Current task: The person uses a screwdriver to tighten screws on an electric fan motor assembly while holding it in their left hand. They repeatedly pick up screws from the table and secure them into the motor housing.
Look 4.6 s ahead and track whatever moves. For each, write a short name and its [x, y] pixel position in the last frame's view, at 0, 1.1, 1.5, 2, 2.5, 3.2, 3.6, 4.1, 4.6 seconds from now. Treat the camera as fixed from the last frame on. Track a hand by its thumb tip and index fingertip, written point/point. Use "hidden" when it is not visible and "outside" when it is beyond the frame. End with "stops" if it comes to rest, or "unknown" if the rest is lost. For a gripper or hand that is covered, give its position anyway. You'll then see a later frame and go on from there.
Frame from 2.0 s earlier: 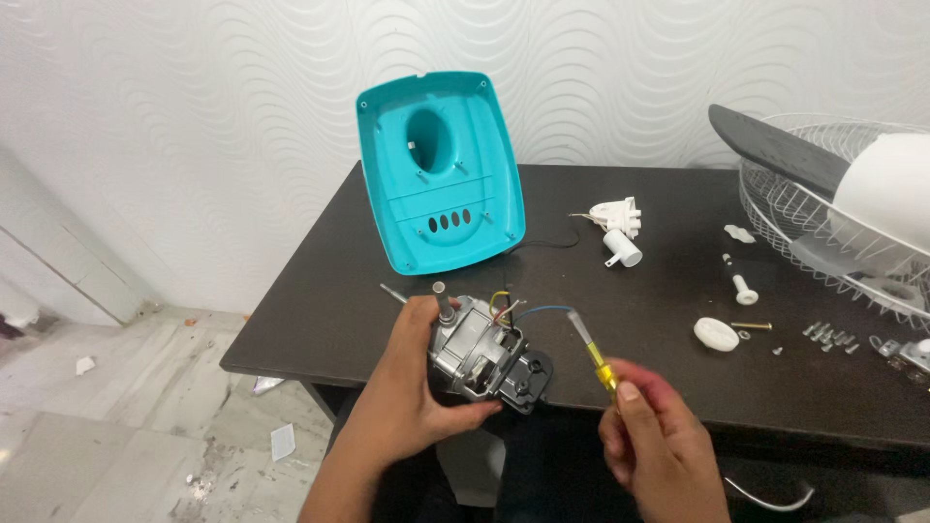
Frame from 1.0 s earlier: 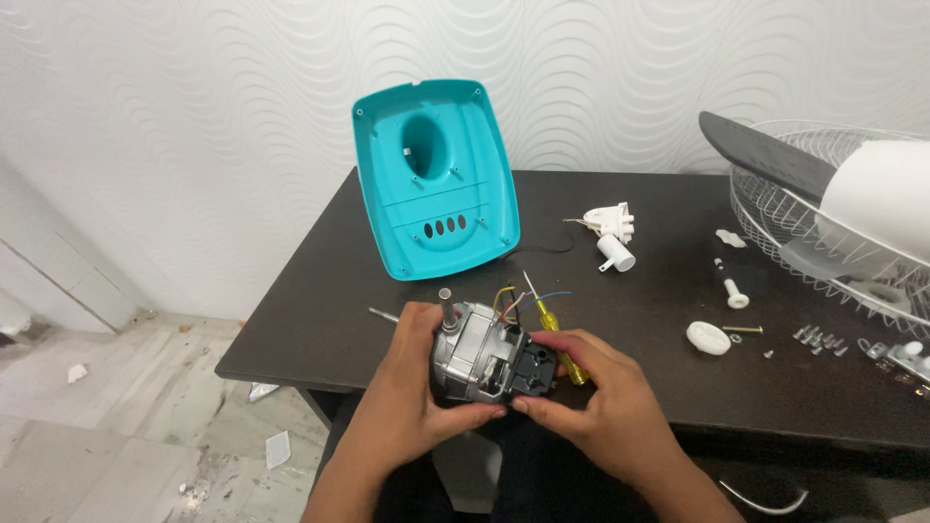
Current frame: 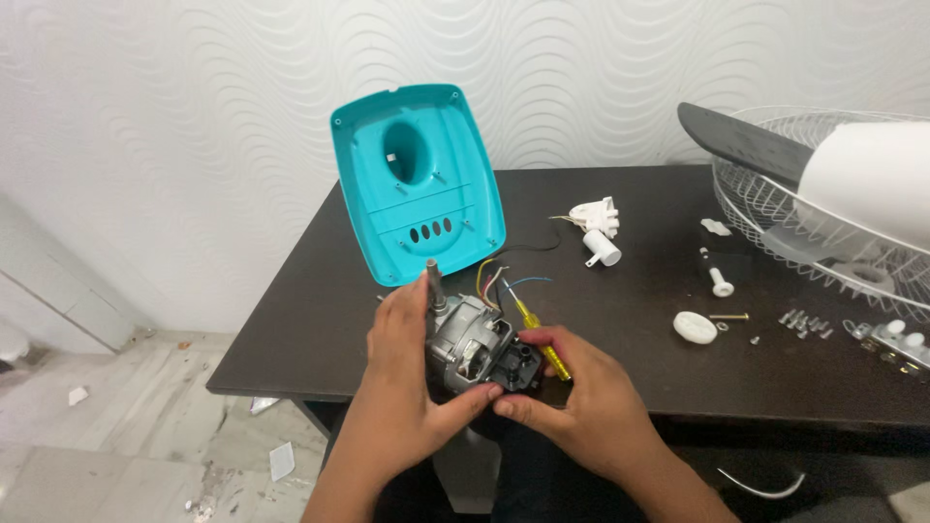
silver fan motor with black gearbox: [475, 347] [458, 336] [468, 332] [477, 316] [471, 316] [466, 322] [476, 321] stops
yellow-handled screwdriver: [535, 327] [526, 333] [531, 322] [535, 317] [536, 315] [535, 318] [542, 313] [536, 307] [530, 305]
left hand: [494, 395]/[420, 277] [483, 366]/[472, 317] [495, 370]/[484, 315] [500, 357]/[496, 303] [499, 353]/[491, 298] [501, 372]/[480, 299] [517, 373]/[500, 307] [521, 383]/[507, 318] [526, 382]/[512, 318]
right hand: [498, 409]/[522, 338] [519, 359]/[513, 348] [511, 347]/[516, 348] [515, 337]/[521, 342] [514, 333]/[523, 340] [516, 327]/[525, 343] [524, 329]/[526, 338] [519, 341]/[527, 340] [523, 341]/[531, 339]

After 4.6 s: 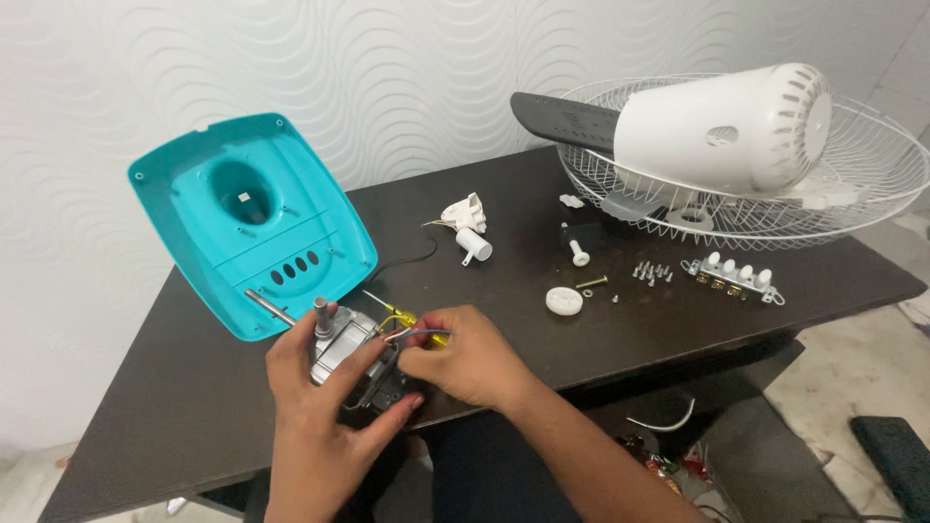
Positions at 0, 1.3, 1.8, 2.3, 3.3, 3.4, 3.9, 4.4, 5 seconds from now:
yellow-handled screwdriver: [408, 320] [407, 323] [406, 324] [405, 325] [405, 328] [406, 327] [405, 327] [416, 334] [608, 278]
left hand: [413, 402]/[380, 341] [414, 404]/[383, 340] [410, 407]/[374, 344] [418, 412]/[388, 348] [412, 416]/[370, 348] [413, 416]/[369, 350] [405, 412]/[361, 348] [396, 409]/[350, 346] [397, 403]/[352, 344]
right hand: [408, 358]/[419, 354] [407, 354]/[410, 350] [408, 365]/[416, 363] [415, 362]/[416, 358] [408, 372]/[422, 371] [414, 371]/[424, 371] [422, 362]/[426, 366] [415, 368]/[417, 357] [597, 317]/[606, 301]

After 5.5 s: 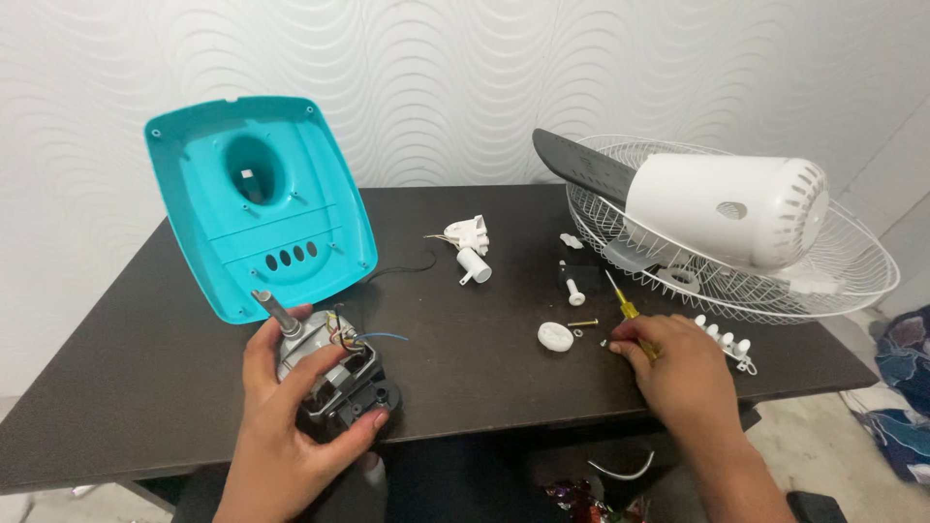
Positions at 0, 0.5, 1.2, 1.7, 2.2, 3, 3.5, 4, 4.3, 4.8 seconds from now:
yellow-handled screwdriver: [632, 315] [641, 322] [474, 364] stops
small silver screw: hidden hidden hidden hidden hidden [638, 318] [536, 355] [402, 404] [402, 395] [401, 381]
right hand: [613, 346]/[622, 336] [613, 357]/[613, 335] [582, 349]/[582, 331] [654, 321]/[658, 309] [643, 327]/[640, 312] [638, 319]/[647, 306] [518, 352]/[523, 347] [395, 425]/[398, 385] [401, 418]/[401, 378] [411, 387]/[407, 375]

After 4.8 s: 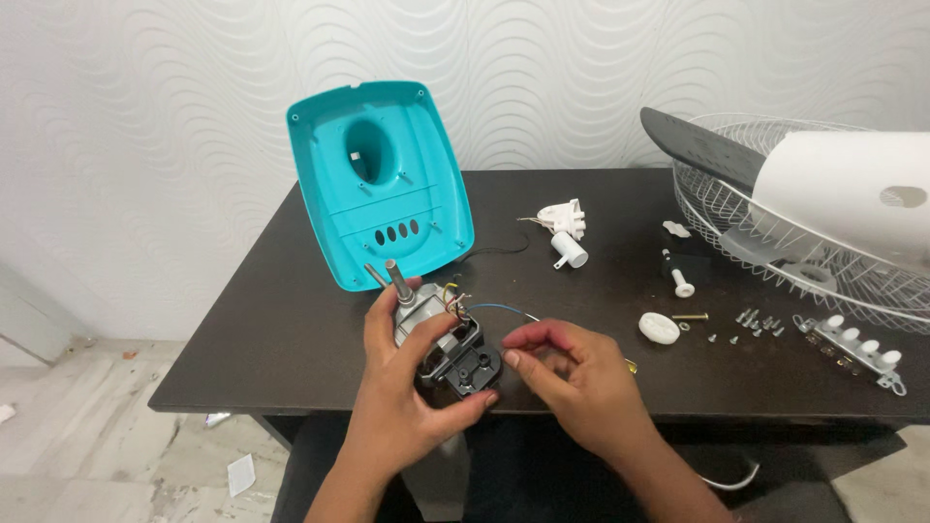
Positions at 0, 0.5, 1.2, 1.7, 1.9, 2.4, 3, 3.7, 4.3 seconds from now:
yellow-handled screwdriver: [581, 343] hidden hidden hidden hidden [574, 345] [554, 381] [551, 391] [544, 393]
small silver screw: [504, 353] [488, 339] [486, 337] [484, 339] stops
right hand: [515, 360]/[510, 348] [498, 338]/[494, 335] [493, 343]/[495, 331] [492, 346]/[492, 344] [490, 347]/[494, 348] [586, 338]/[590, 323] [553, 393]/[565, 369] [552, 406]/[562, 378] [550, 411]/[557, 384]

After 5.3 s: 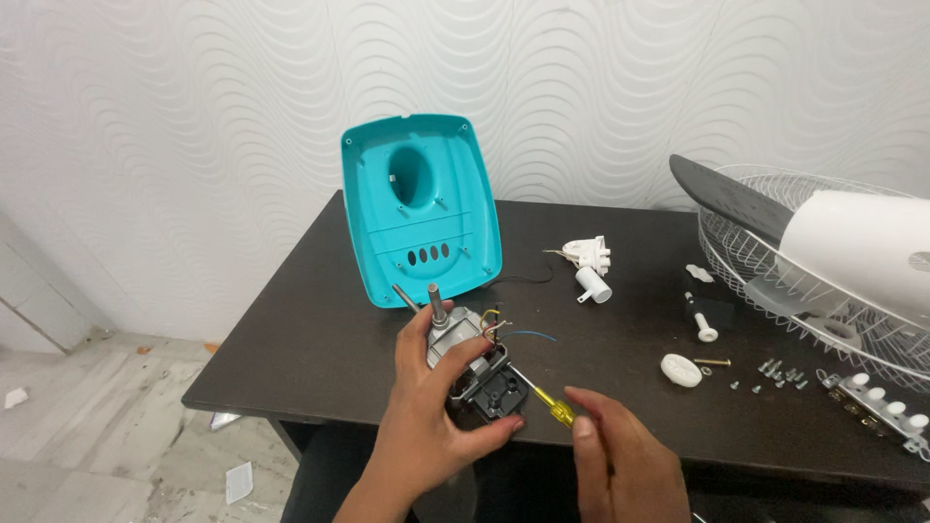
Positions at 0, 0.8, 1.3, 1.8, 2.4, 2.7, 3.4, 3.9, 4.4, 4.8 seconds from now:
yellow-handled screwdriver: [567, 417] [567, 404] [565, 405] [571, 403] stops
left hand: [517, 430]/[486, 342] [518, 426]/[493, 343] [529, 431]/[492, 351] [526, 427]/[491, 353] [526, 426]/[491, 352] [526, 427]/[493, 351] [526, 430]/[490, 354] [531, 432]/[493, 354] [522, 439]/[494, 349] [499, 436]/[485, 351]
right hand: [585, 408]/[573, 389] [602, 407]/[567, 404] [560, 418]/[567, 390] [558, 409]/[572, 392] [577, 410]/[591, 398] [586, 394]/[585, 407] [588, 405]/[591, 417] [584, 418]/[603, 407] [590, 420]/[592, 407] [587, 420]/[601, 408]

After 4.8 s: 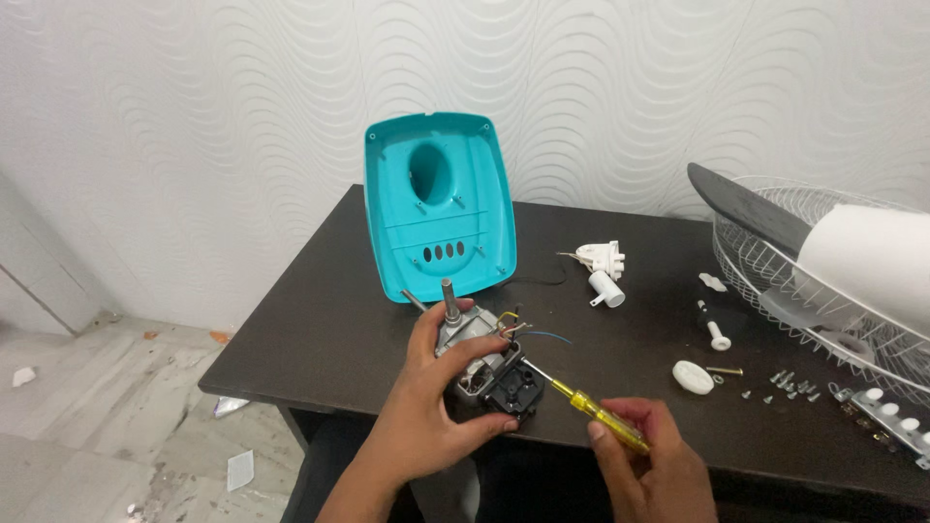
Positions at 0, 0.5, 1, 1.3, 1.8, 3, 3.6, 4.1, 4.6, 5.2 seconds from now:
yellow-handled screwdriver: [587, 405] [588, 404] [584, 401] [583, 401] [581, 402] [541, 449] [543, 447] [549, 446] [553, 445] [558, 452]
left hand: [512, 432]/[501, 348] [517, 432]/[500, 349] [512, 425]/[499, 351] [509, 425]/[501, 356] [509, 424]/[496, 347] [478, 413]/[494, 335] [480, 416]/[493, 338] [481, 417]/[497, 336] [491, 422]/[499, 338] [490, 422]/[504, 342]
right hand: [598, 422]/[612, 410] [594, 419]/[613, 410] [600, 398]/[598, 418] [597, 394]/[596, 416] [595, 395]/[591, 418] [550, 484]/[553, 441] [556, 480]/[555, 439] [554, 463]/[568, 443] [559, 467]/[590, 434] [570, 472]/[588, 446]

